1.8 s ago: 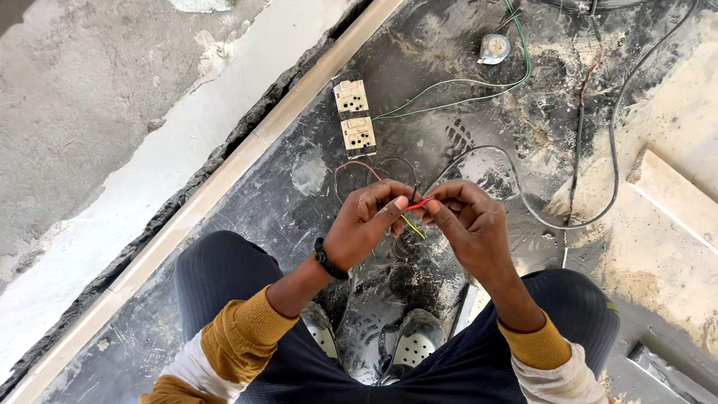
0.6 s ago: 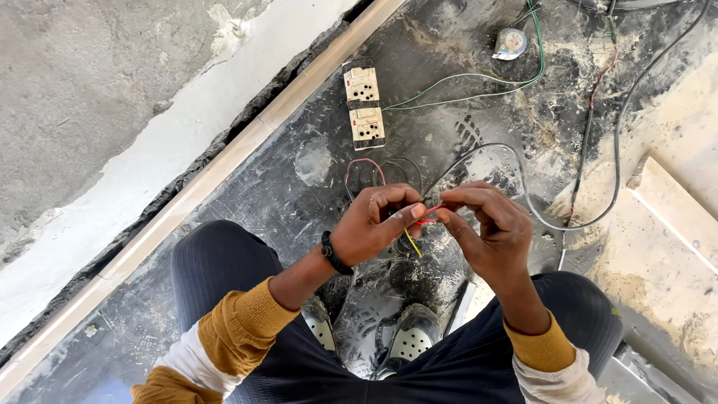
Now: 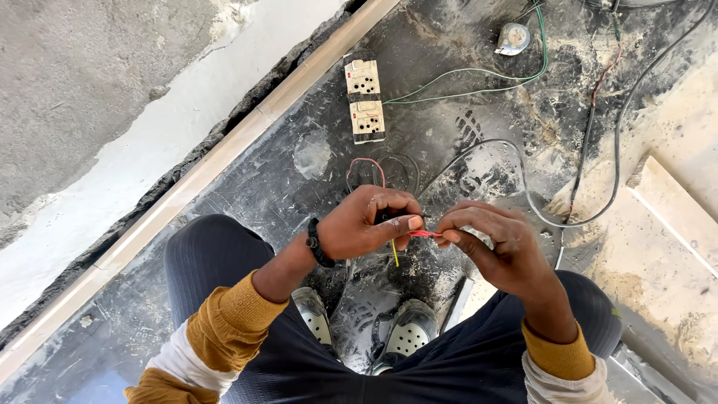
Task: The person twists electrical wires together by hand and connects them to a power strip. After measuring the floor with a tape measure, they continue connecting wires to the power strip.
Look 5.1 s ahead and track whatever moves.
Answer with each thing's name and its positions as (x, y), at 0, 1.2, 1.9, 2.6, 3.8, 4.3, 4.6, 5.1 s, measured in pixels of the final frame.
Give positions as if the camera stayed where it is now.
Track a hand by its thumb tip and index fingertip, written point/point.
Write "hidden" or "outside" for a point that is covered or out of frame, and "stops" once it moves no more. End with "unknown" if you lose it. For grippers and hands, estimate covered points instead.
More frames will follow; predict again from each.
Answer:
bundle of red, black and yellow electrical wires: (411, 228) (402, 230) (407, 236) (407, 220) (410, 211) (402, 216) (410, 215) (400, 211)
left hand: (418, 224)/(422, 232) (410, 234)/(398, 239) (412, 241)/(419, 250) (408, 218)/(420, 212) (408, 226)/(412, 217) (401, 219)/(413, 212) (398, 222)/(411, 213) (404, 218)/(410, 212)
right hand: (441, 237)/(439, 228) (426, 235)/(426, 214) (439, 235)/(437, 226) (434, 221)/(438, 206) (435, 209)/(445, 227) (420, 212)/(420, 202) (431, 210)/(440, 226) (417, 209)/(416, 197)

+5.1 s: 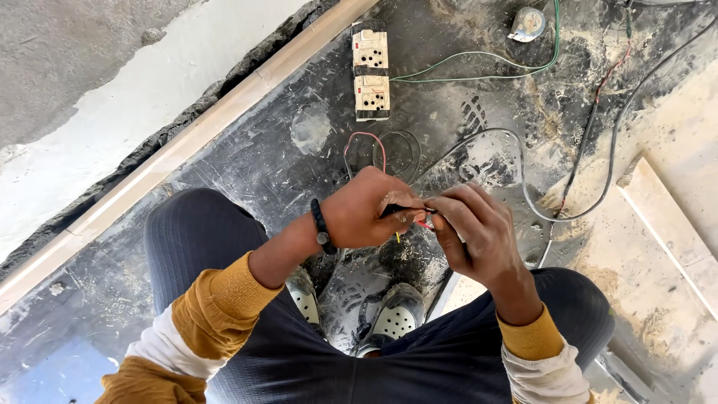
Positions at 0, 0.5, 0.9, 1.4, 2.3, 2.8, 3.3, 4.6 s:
bundle of red, black and yellow electrical wires: (413, 213) (411, 212) (415, 209) (407, 174) (411, 184) (398, 179) (352, 191) (385, 202)
left hand: (415, 220)/(423, 215) (422, 221)/(424, 220) (407, 213)/(412, 210) (412, 164)/(412, 163) (414, 179)/(425, 175) (397, 157)/(407, 163) (354, 152)/(367, 168) (390, 181)/(389, 189)
right hand: (433, 213)/(432, 200) (429, 215)/(437, 217) (439, 199)/(448, 225) (415, 211)/(405, 199) (443, 192)/(432, 177) (449, 174)/(431, 165) (424, 171)/(412, 168) (437, 204)/(433, 194)

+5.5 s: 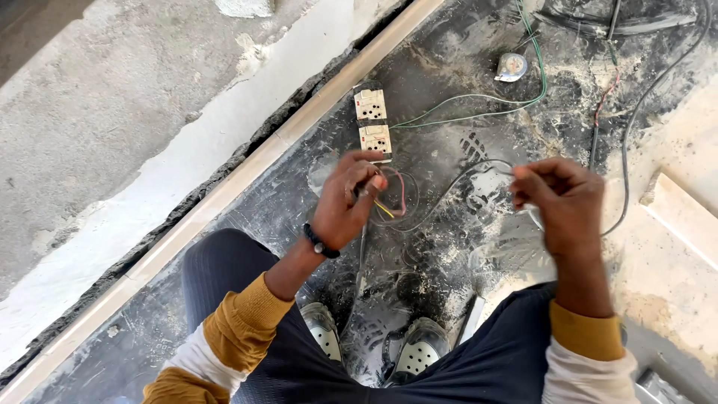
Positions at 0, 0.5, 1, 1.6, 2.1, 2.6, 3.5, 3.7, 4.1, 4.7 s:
bundle of red, black and yellow electrical wires: (388, 193) (403, 204) (402, 206) (391, 201) (389, 203) (391, 210) (390, 208) (397, 215) (393, 205) (391, 203)
left hand: (379, 178)/(382, 183) (395, 192)/(403, 199) (401, 200)/(401, 197) (400, 199)/(399, 196) (404, 211)/(399, 204) (408, 223)/(392, 211) (400, 217)/(385, 208) (402, 221)/(389, 211) (405, 213)/(392, 206) (403, 209)/(388, 210)
right hand: (516, 175)/(514, 172) (423, 216)/(414, 202) (434, 210)/(429, 202) (408, 205)/(408, 196) (414, 204)/(414, 191) (416, 212)/(420, 206) (409, 217)/(417, 203) (420, 222)/(422, 223) (418, 210)/(423, 213) (406, 210)/(415, 201)

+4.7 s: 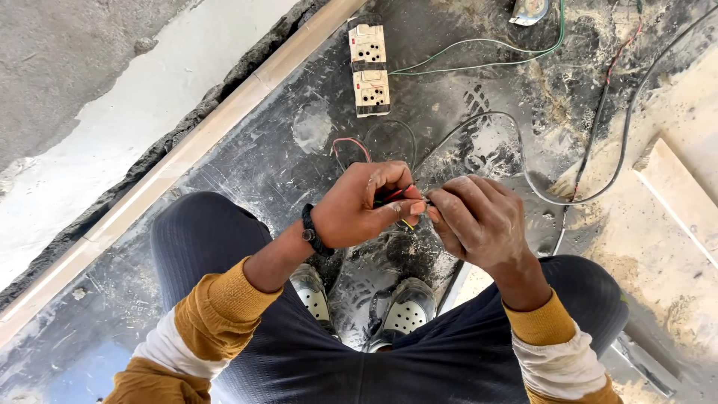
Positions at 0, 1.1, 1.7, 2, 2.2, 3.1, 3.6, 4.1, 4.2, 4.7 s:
bundle of red, black and yellow electrical wires: (406, 196) (406, 193) (408, 172) (410, 168) (399, 159) (494, 136) (435, 120) (446, 108) stops
left hand: (421, 206)/(402, 204) (420, 204)/(407, 204) (406, 169)/(411, 165) (402, 159)/(406, 154) (400, 160)/(401, 153) (495, 130)/(496, 135) (435, 123)/(439, 122) (438, 113)/(442, 111) stops
right hand: (423, 205)/(435, 195) (430, 199)/(432, 203) (418, 185)/(411, 172) (410, 173)/(407, 159) (407, 168)/(409, 154) (492, 120)/(493, 113) (430, 108)/(428, 101) (458, 86)/(459, 71) (457, 89)/(456, 78) (454, 98)/(456, 93)

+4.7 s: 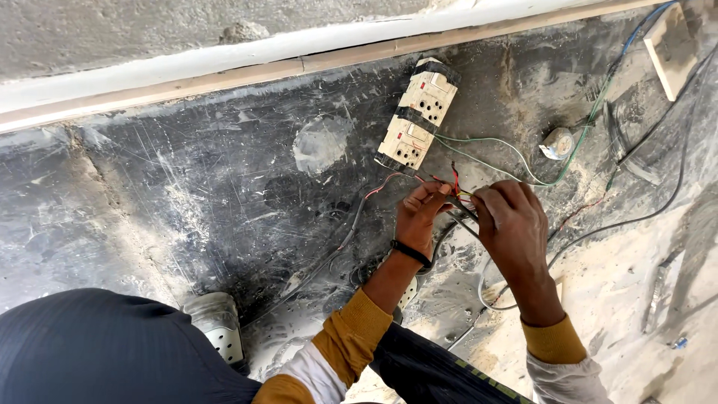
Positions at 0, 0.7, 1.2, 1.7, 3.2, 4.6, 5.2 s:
bundle of red, black and yellow electrical wires: (458, 193) (469, 193) (463, 191) (447, 188) (430, 186) stops
left hand: (443, 189)/(446, 188) (455, 194)/(458, 190) (456, 194)/(457, 189) (443, 191)/(442, 192) (423, 186)/(425, 188) (429, 182)/(431, 187) (421, 185)/(426, 188)
right hand: (475, 197)/(480, 194) (478, 199)/(479, 192) (478, 203)/(467, 190) (449, 194)/(447, 187) (433, 194)/(435, 180) (438, 177)/(437, 170) (434, 177)/(436, 171)

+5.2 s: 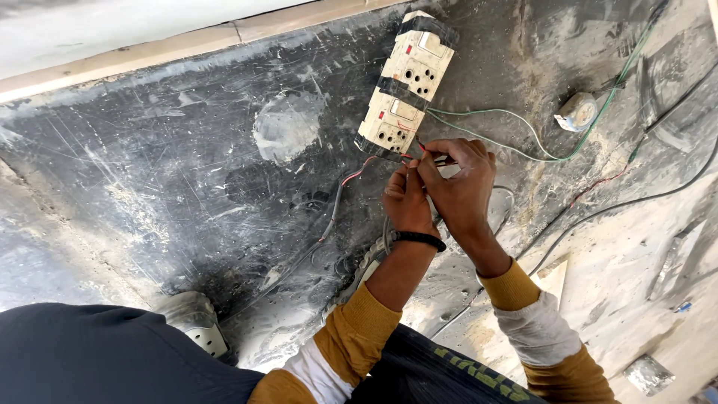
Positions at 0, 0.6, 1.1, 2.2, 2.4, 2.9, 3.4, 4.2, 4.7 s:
bundle of red, black and yellow electrical wires: (424, 160) (425, 160) (423, 158) (423, 155) (426, 154) (429, 153) (429, 153) (434, 152) (434, 150)
left hand: (414, 163)/(420, 165) (414, 162)/(419, 161) (414, 159)/(418, 167) (417, 155)/(423, 162) (420, 156)/(425, 165) (419, 156)/(425, 157) (419, 154)/(424, 160) (428, 149)/(431, 156) (433, 146)/(437, 153)
right hand: (426, 157)/(429, 150) (426, 154)/(432, 152) (426, 154)/(432, 153) (424, 154)/(431, 152) (427, 153)/(434, 152) (431, 152)/(436, 149) (431, 153)/(435, 152) (439, 147)/(442, 144) (440, 145)/(443, 141)

